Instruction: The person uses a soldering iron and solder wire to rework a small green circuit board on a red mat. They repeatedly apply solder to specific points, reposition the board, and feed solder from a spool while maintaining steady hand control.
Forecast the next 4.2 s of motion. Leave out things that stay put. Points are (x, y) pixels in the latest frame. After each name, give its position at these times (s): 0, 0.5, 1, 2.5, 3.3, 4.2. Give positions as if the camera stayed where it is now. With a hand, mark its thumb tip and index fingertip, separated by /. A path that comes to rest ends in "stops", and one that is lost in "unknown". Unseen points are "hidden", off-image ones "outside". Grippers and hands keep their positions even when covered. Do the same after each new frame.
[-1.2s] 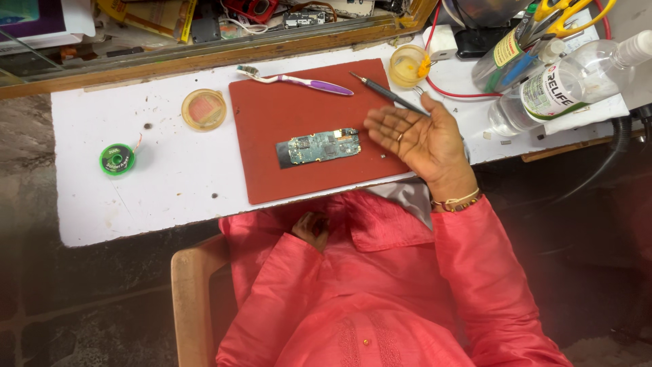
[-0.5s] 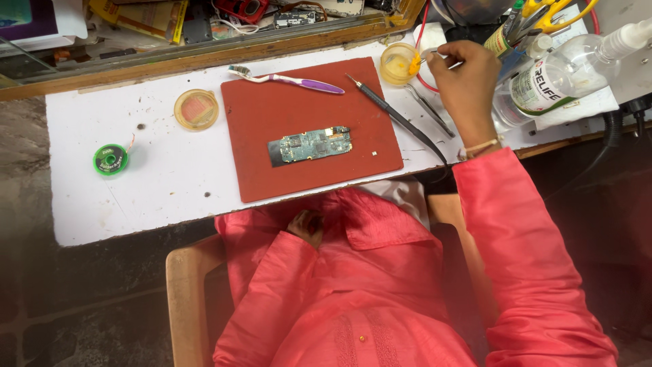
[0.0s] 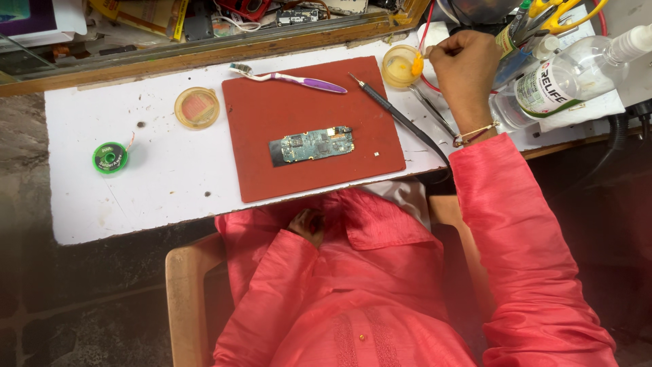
small wooden flux applicator stick: (424, 56) (441, 97) (386, 160) (385, 157) (419, 91) (423, 63)
right hand: (419, 20)/(426, 26) (447, 93)/(448, 91) (392, 166)/(396, 161) (387, 160)/(388, 157) (424, 85)/(430, 81) (438, 44)/(443, 36)

